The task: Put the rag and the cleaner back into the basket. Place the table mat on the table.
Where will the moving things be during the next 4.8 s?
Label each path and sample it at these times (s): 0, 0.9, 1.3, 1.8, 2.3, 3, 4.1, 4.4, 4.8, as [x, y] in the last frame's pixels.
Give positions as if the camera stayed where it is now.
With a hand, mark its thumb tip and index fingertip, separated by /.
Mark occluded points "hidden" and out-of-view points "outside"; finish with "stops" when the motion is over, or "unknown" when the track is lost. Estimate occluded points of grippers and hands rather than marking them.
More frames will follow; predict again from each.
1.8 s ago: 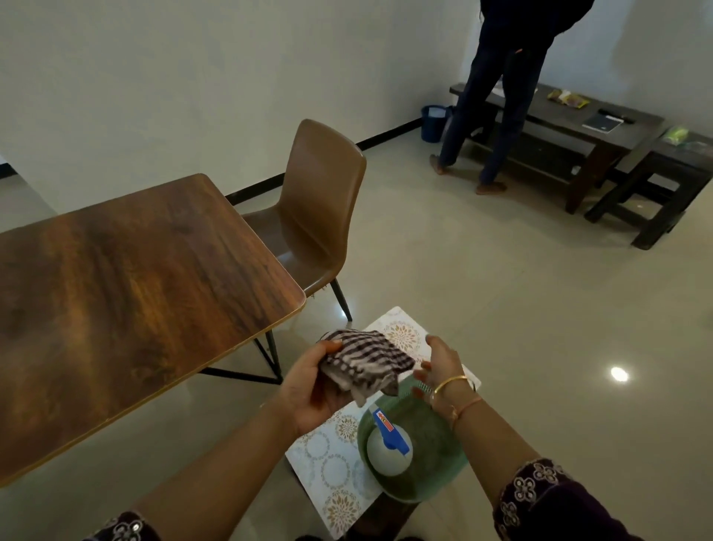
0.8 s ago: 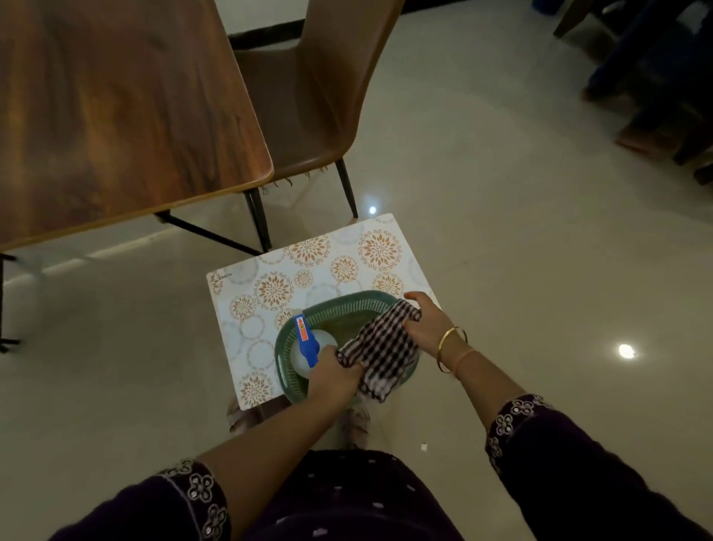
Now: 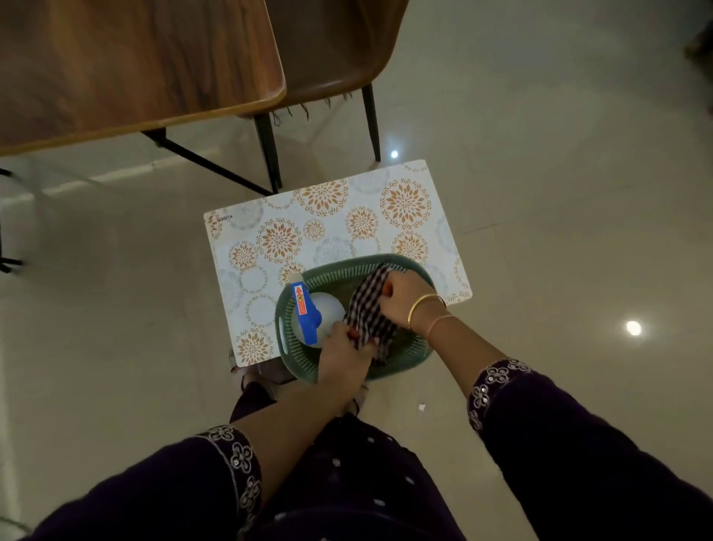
checkered rag: [372, 309] [403, 311] [393, 326] [399, 329] [379, 305] [381, 314] [380, 315] [378, 311] [378, 306]
spray bottle with blue nozzle: [314, 318] [314, 318] [314, 318] [314, 318] [314, 318] [314, 318] [315, 312] [321, 312] [326, 306]
left hand: [373, 340]/[358, 335] [380, 318]/[355, 277] [382, 327]/[363, 295] [374, 321]/[367, 310] [381, 326]/[378, 306] [350, 361]/[361, 344] [270, 319]/[273, 309] [231, 289]/[223, 270] [235, 271]/[226, 270]
right hand: [386, 295]/[389, 301] [400, 276]/[387, 262] [394, 328]/[385, 294] [395, 312]/[395, 303] [391, 339]/[385, 320] [393, 354]/[392, 345] [391, 342]/[415, 346] [328, 355]/[360, 369] [327, 369]/[357, 363]

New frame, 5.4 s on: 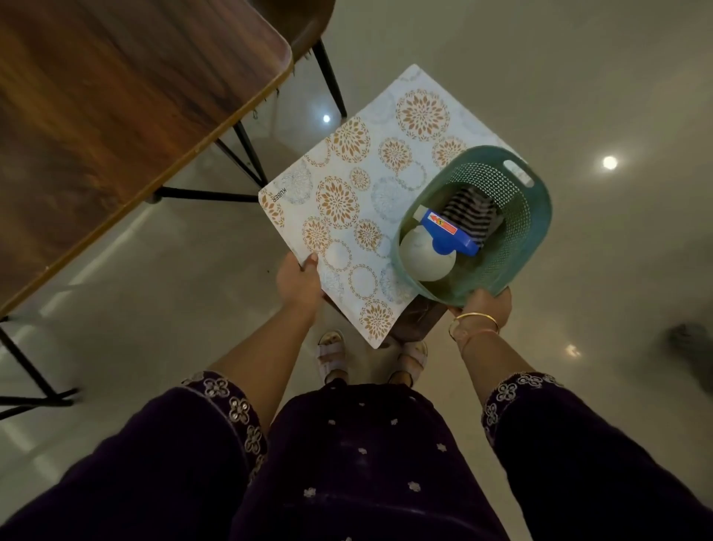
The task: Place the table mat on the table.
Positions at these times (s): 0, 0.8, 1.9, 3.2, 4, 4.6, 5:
checkered rag: [472, 214] [453, 221] hidden hidden hidden hidden hidden
green plastic basket: [472, 228] [453, 234] [424, 268] hidden hidden hidden hidden
spray bottle with blue nozzle: [433, 247] [410, 256] [383, 289] hidden hidden hidden hidden
white floral table mat: [384, 199] [323, 176] outside outside [50, 44] outside [94, 10]
left hand: [311, 254]/[311, 251] [212, 253]/[213, 235] outside outside outside outside outside
right hand: [472, 292]/[482, 272] [452, 285]/[463, 276] outside [47, 21]/[50, 20] outside [27, 56]/[40, 5] [42, 62]/[40, 8]

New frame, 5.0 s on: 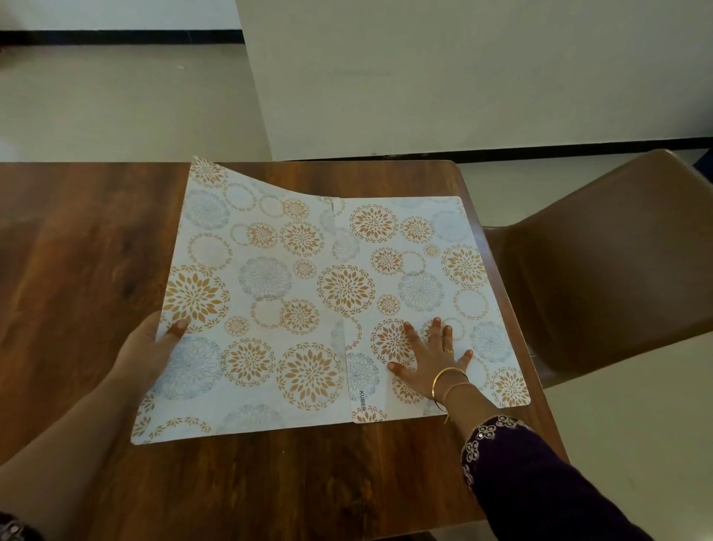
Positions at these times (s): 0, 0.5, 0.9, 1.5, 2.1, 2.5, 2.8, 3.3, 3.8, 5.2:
white floral table mat: [258, 309] [206, 305] [203, 317] [185, 345] [18, 374] outside outside outside outside outside
left hand: [188, 315]/[188, 314] [120, 311]/[125, 309] [110, 337]/[118, 332] [76, 360]/[85, 352] outside outside outside outside outside outside
right hand: [389, 364]/[408, 322] [392, 363]/[408, 321] [393, 357]/[408, 318] [285, 364]/[290, 349] [103, 381]/[120, 355] [16, 379]/[26, 354] outside outside outside outside

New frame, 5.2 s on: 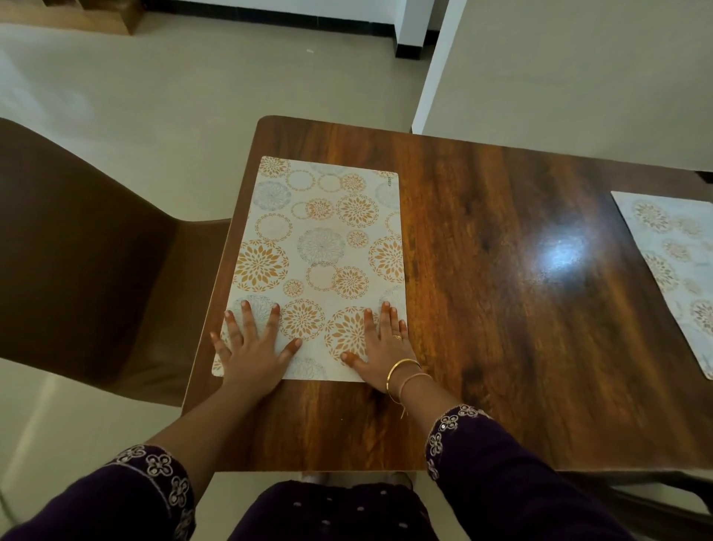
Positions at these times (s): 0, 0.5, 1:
left hand: [299, 338]/[274, 301] [301, 345]/[271, 310] [431, 370]/[384, 328]
right hand: [344, 351]/[370, 305] [361, 354]/[379, 308] [476, 376]/[484, 329]

